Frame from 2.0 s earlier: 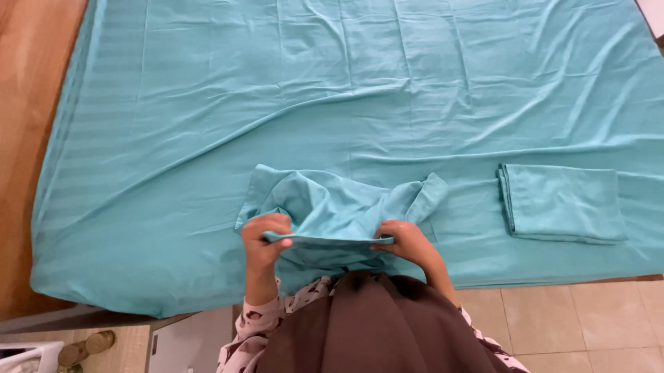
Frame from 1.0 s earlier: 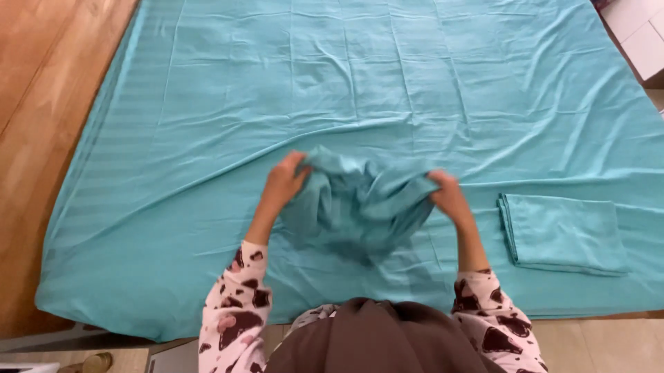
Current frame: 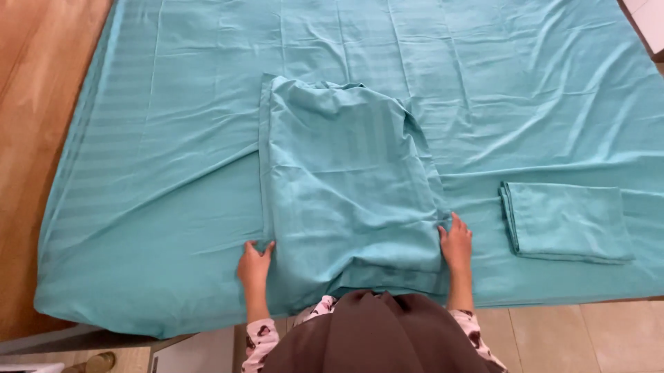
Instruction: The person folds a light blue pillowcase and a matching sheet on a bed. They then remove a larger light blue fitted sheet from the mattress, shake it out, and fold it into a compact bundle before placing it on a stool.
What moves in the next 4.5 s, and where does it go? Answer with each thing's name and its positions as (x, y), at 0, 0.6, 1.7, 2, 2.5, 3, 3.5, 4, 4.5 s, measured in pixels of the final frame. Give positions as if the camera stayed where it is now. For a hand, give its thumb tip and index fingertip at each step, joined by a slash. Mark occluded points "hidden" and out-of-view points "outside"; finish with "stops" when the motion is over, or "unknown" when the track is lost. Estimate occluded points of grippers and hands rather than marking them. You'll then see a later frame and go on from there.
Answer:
light blue pillowcase: (351, 186) (352, 205) (351, 248) (359, 140) (338, 163) (335, 180) (338, 200) (339, 214) (336, 209)
left hand: (273, 241)/(255, 241) (247, 288)/(243, 287) (211, 200)/(200, 195) (168, 117)/(146, 117) (238, 227)/(229, 218) (240, 250)/(227, 240) (298, 174)/(287, 161) (301, 185)/(280, 166) (300, 181)/(279, 163)
right hand: (439, 226)/(451, 212) (468, 272)/(477, 268) (497, 164)/(501, 168) (572, 112)/(574, 116) (449, 212)/(450, 214) (449, 223)/(456, 225) (409, 179)/(409, 170) (437, 177)/(442, 176) (396, 165)/(402, 161)

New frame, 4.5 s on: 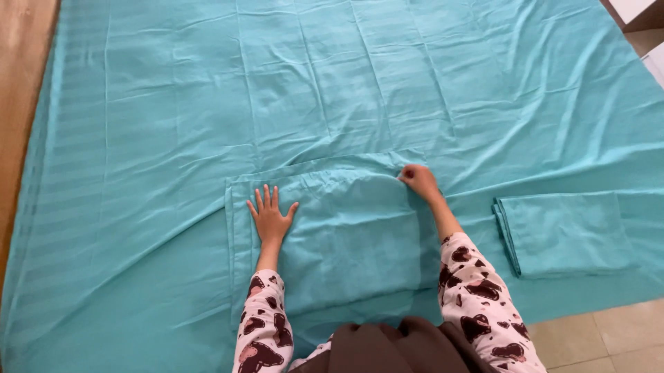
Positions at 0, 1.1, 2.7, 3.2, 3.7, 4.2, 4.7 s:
light blue pillowcase: (337, 230) (340, 221) (352, 313) (363, 261) (353, 221) (354, 242) (354, 240)
left hand: (297, 204)/(273, 186) (236, 170)/(230, 172) (127, 364)/(121, 337) (141, 240)/(128, 232) (244, 297)/(236, 286) (286, 283)/(277, 278) (367, 292)/(363, 282)
right hand: (398, 178)/(404, 174) (424, 144)/(430, 146) (581, 298)/(586, 282) (597, 207)/(605, 204) (479, 260)/(485, 254) (440, 264)/(454, 259) (374, 297)/(377, 288)

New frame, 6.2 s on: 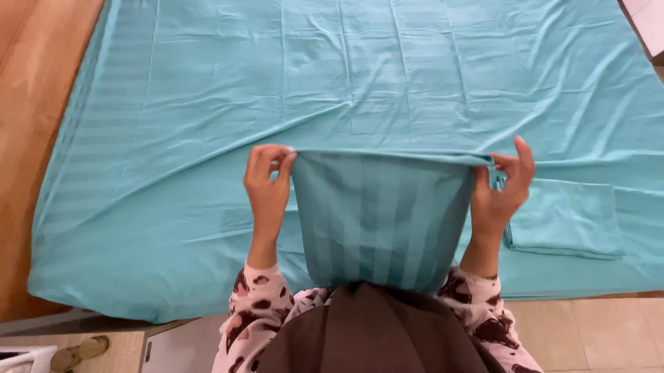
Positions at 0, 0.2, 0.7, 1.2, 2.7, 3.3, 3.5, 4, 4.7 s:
light blue pillowcase: (382, 216) (385, 160) (354, 175) (355, 178) (357, 192) (357, 197) (350, 198) (344, 189) (338, 196)
left hand: (295, 152)/(289, 147) (304, 108)/(297, 105) (302, 240)/(306, 233) (314, 229)/(304, 229) (355, 174)/(339, 155) (311, 220)/(305, 205) (299, 231)/(301, 211) (288, 240)/(307, 230) (284, 174)/(285, 174)
right hand: (480, 158)/(504, 145) (487, 112)/(491, 107) (424, 230)/(421, 225) (403, 231)/(413, 223) (373, 160)/(384, 145) (411, 218)/(408, 204) (410, 223)/(399, 210) (408, 241)/(391, 228) (393, 173)/(392, 174)

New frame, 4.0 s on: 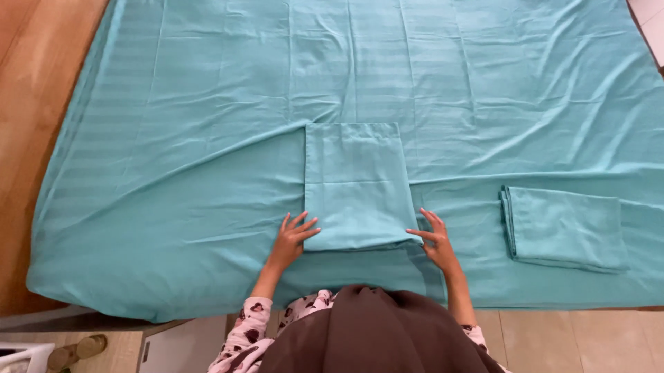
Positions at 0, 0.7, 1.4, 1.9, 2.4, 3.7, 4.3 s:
light blue pillowcase: (358, 189) (350, 196) (354, 193) (349, 206) (344, 234) (560, 355) (562, 345)
folded light blue linens: (563, 229) (563, 229) (563, 229) (563, 229) (563, 229) (563, 229) outside
left hand: (299, 240)/(319, 230) (296, 172)/(297, 173) (317, 173)/(304, 156) (340, 211)/(329, 197) (310, 270)/(291, 253) (499, 361)/(478, 341) (510, 372)/(481, 338)
right hand: (423, 244)/(406, 230) (408, 174)/(407, 175) (389, 176)/(399, 166) (373, 204)/(385, 190) (391, 256)/(405, 238) outside outside

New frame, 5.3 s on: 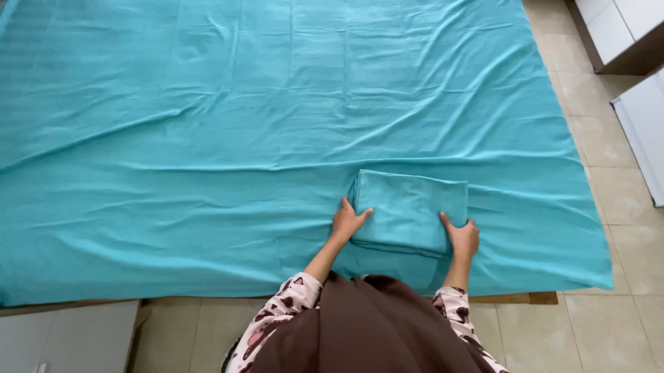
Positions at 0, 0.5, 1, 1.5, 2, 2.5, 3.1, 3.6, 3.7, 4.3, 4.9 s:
light blue pillowcase: (409, 211) (401, 194) (302, 218) outside outside outside stops
folded light blue linens: (403, 247) (396, 229) (326, 250) outside hidden hidden hidden hidden hidden hidden hidden
light blue fitted sheet: (290, 145) (290, 145) (290, 145) (290, 145) (290, 145) (290, 145) (290, 145) (290, 145) (290, 145) (290, 145) (169, 81)
left hand: (372, 210)/(346, 198) (364, 199)/(348, 186) (257, 236)/(265, 238) outside outside outside outside (155, 338)/(155, 331) (155, 319)/(155, 313) (71, 261)/(73, 258) (9, 188)/outside
right hand: (440, 214)/(472, 218) (422, 203)/(445, 209) (338, 205)/(350, 195) (191, 359)/(178, 335) outside outside (128, 341)/(125, 333) (199, 240)/(200, 224) (198, 234)/(199, 218) (150, 201)/(143, 193) (191, 173)/(189, 170)

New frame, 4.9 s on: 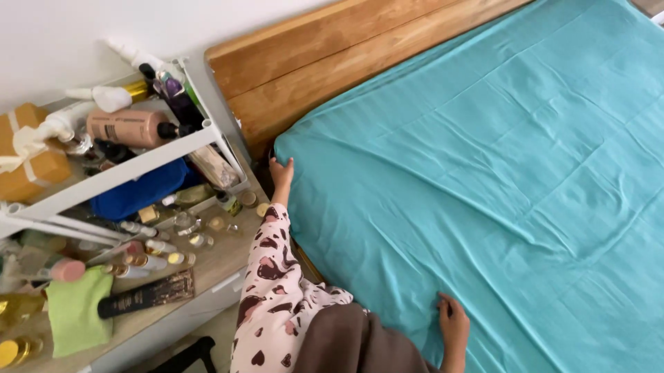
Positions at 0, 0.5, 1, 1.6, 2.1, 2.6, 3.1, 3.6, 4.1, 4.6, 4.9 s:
light blue fitted sheet: (498, 192) (501, 197) (578, 253) (622, 295) (618, 320) (542, 328) outside outside outside outside outside
left hand: (291, 156)/(273, 153) (299, 153)/(297, 155) (489, 295)/(483, 281) (380, 268)/(375, 254) (391, 227)/(390, 208) (336, 280)/(336, 273) outside outside outside outside outside
right hand: (445, 299)/(443, 291) (444, 292)/(441, 286) (446, 292)/(448, 287) (461, 353)/(481, 352) outside outside outside outside outside outside outside

